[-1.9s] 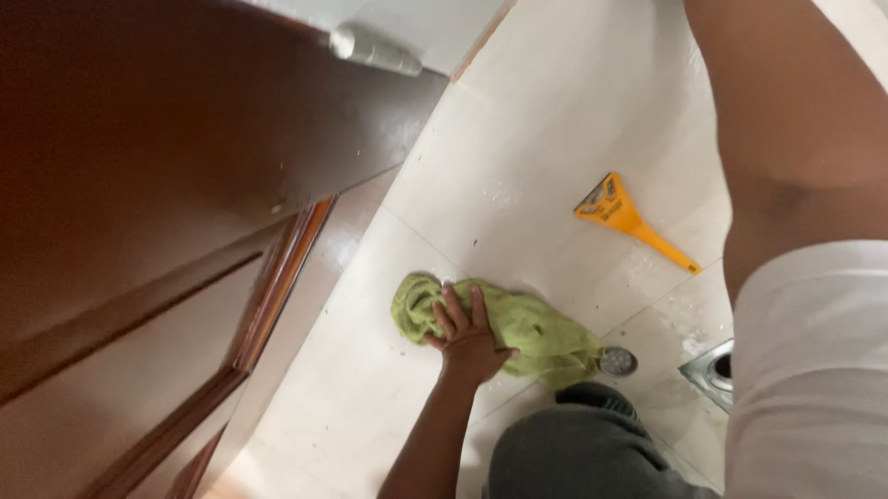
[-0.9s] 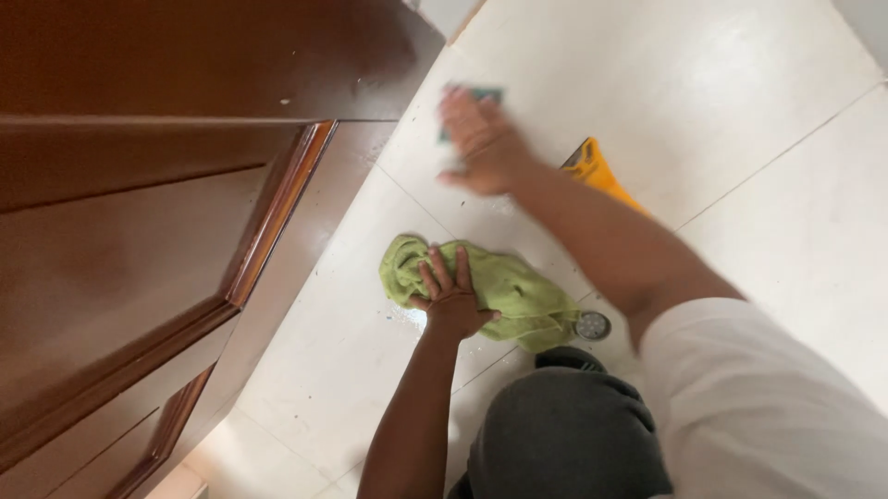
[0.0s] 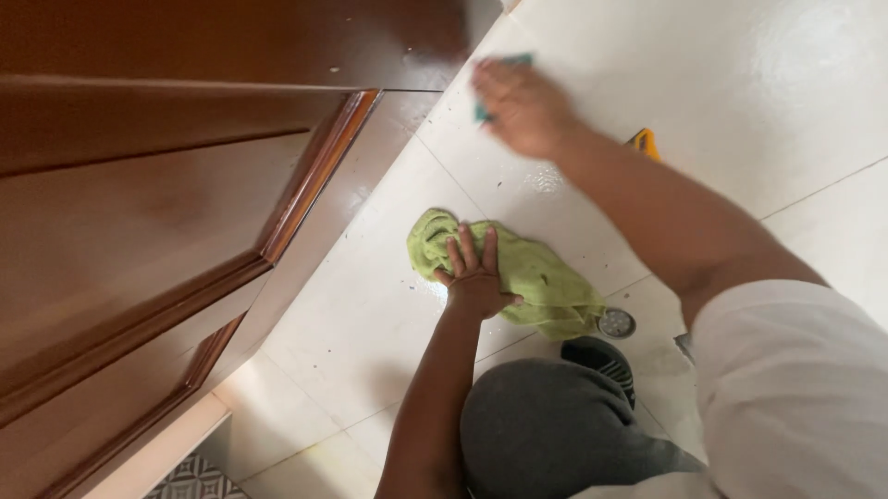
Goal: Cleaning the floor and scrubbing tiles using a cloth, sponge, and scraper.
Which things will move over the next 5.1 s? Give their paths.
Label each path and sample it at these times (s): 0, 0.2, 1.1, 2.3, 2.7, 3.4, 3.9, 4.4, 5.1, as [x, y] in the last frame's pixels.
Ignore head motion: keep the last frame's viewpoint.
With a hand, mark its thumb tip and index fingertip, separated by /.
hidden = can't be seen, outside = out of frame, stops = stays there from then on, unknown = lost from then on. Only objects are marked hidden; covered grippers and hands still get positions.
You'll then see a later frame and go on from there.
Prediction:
teal scouring pad: [502, 83] [573, 13] [484, 138] stops
yellow scraper: [644, 144] [644, 144] [570, 162] [527, 46] [775, 125] outside outside outside outside
left hand: [521, 304]/[488, 230] [525, 303]/[493, 228] [578, 132]/[551, 108] [524, 14]/[506, 13] [753, 141]/[750, 96] [882, 46]/outside outside outside outside
right hand: [486, 124]/[479, 74] [527, 60]/[527, 11] [737, 192]/[779, 164] [756, 182]/[811, 156] [777, 202]/[824, 171] [869, 274]/outside stops

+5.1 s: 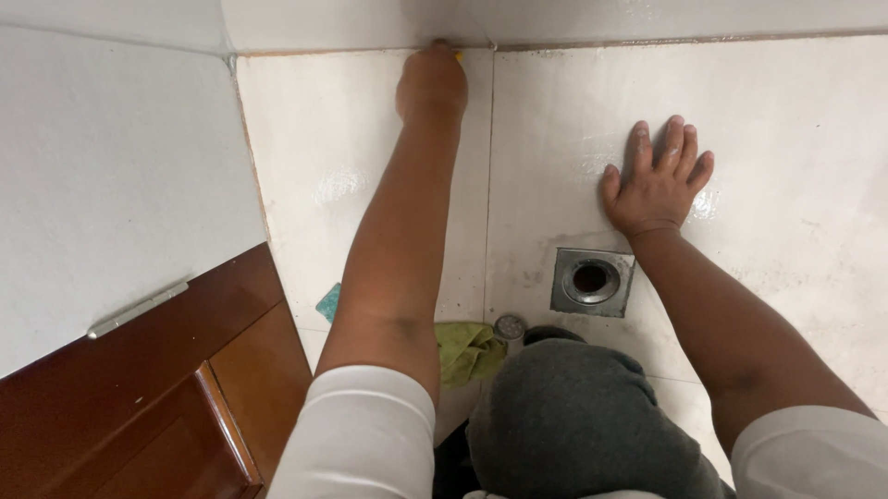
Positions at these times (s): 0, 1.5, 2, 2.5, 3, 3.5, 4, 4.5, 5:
yellow scraper: [452, 58] [474, 65] [473, 67] [469, 226] [366, 231] [367, 239] stops
metal scraper blade: hidden hidden hidden [499, 203] [519, 107] [507, 45] stops
left hand: [442, 65]/[443, 58] [463, 68]/[451, 58] [475, 89]/[466, 72] [478, 238]/[458, 206] [414, 231]/[361, 215] [407, 233]/[360, 224] stops
right hand: [614, 170]/[644, 127] [613, 170]/[644, 127] [612, 172]/[643, 128] [517, 194]/[519, 185] [515, 124]/[524, 120] [522, 56]/[520, 41] [514, 47]/[514, 44] stops

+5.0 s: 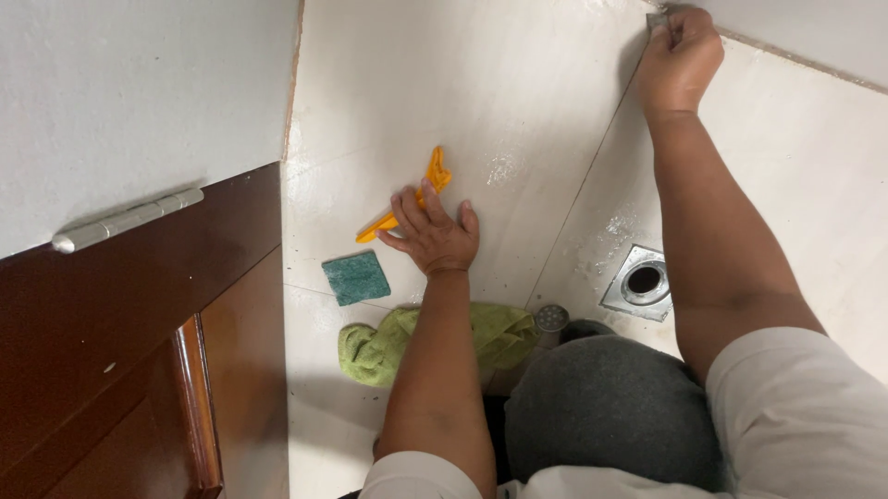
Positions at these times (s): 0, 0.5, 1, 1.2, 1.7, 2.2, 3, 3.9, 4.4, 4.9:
right hand: [664, 33]/[663, 30] [663, 27]/[661, 23] [657, 23]/[655, 23] [657, 23]/[656, 19] [657, 23]/[653, 26] [654, 20]/[652, 25] [651, 18]/[646, 19] [649, 9]/[645, 23] [627, 8]/[621, 23] unknown

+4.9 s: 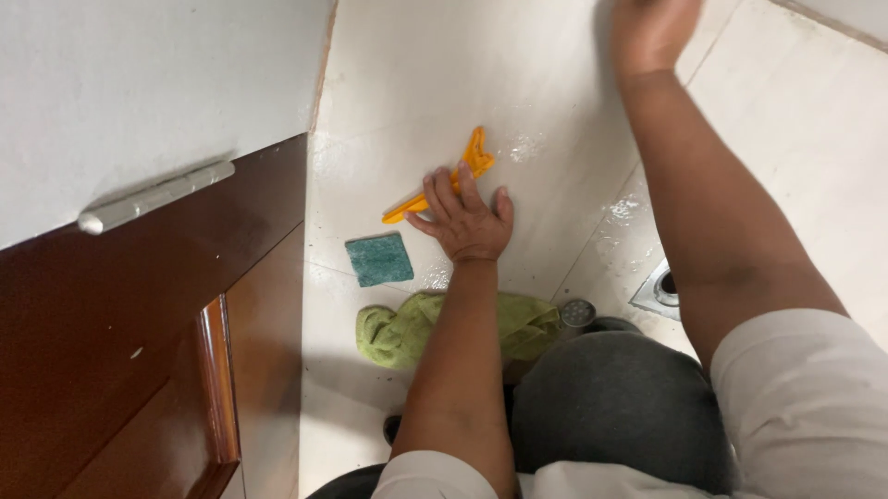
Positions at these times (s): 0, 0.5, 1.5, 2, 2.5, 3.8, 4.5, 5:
yellow scraper: [445, 180] [445, 180] [445, 180] [445, 180] [445, 180] [445, 180] [545, 282] [585, 290]
metal scraper blade: hidden [767, 40] hidden hidden hidden [639, 184] [632, 234] [611, 240]
left hand: [501, 190]/[459, 164] [501, 189]/[459, 162] [500, 187]/[458, 162] [498, 186]/[458, 162] [500, 185]/[457, 162] [496, 186]/[453, 157] [544, 272]/[548, 251] [600, 316]/[586, 266]

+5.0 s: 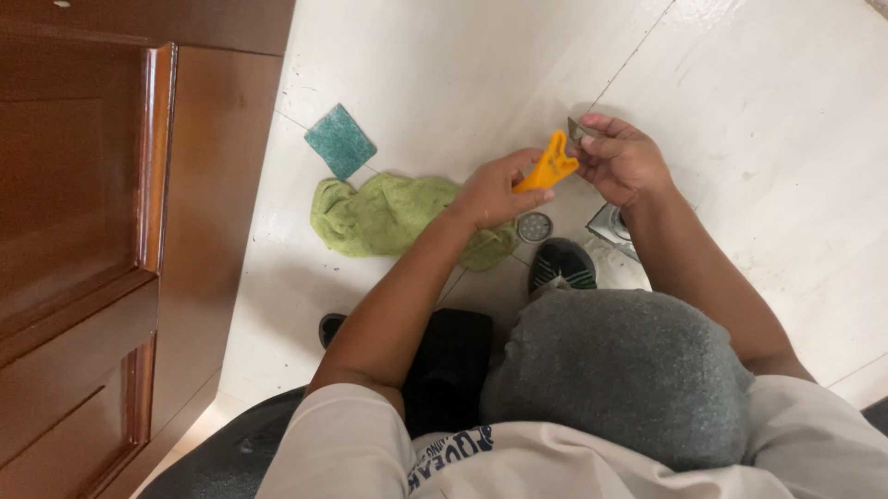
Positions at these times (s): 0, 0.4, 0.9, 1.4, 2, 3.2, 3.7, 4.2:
teal scouring pad: [340, 141] [340, 141] [340, 141] [340, 141] [340, 141] [611, 74] [607, 71] [689, 4]
yellow scraper: [542, 171] [545, 167] [539, 163] [530, 168] [415, 112] [467, 193] stops
metal scraper blade: [577, 133] [571, 138] [573, 137] [565, 154] [422, 82] [496, 189] stops
small round metal drain strainer: [534, 226] [534, 226] [534, 226] [534, 226] [521, 227] [581, 173] stops
left hand: [550, 200]/[548, 157] [546, 189]/[548, 147] [535, 178]/[538, 139] [522, 179]/[534, 146] [431, 127]/[414, 104] [475, 89]/[424, 41] [472, 93]/[421, 48] [470, 99]/[419, 50]
right hand: [586, 138]/[588, 124] [579, 140]/[579, 135] [581, 137]/[586, 130] [568, 156]/[572, 149] [532, 224]/[521, 218] [620, 84]/[623, 49] [634, 67]/[629, 43] [694, 2]/[685, 5]

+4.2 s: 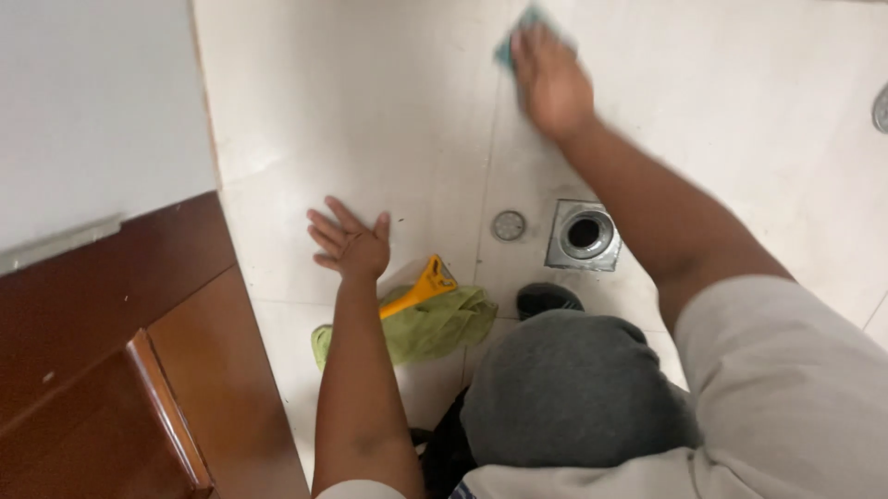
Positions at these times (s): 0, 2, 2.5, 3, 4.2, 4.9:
teal scouring pad: [527, 42] hidden hidden [704, 42] [873, 40] hidden
left hand: [385, 217]/[327, 203] [367, 242]/[305, 214] [357, 251]/[294, 218] [382, 235]/[307, 213] [382, 283]/[341, 253] [385, 276]/[339, 252]

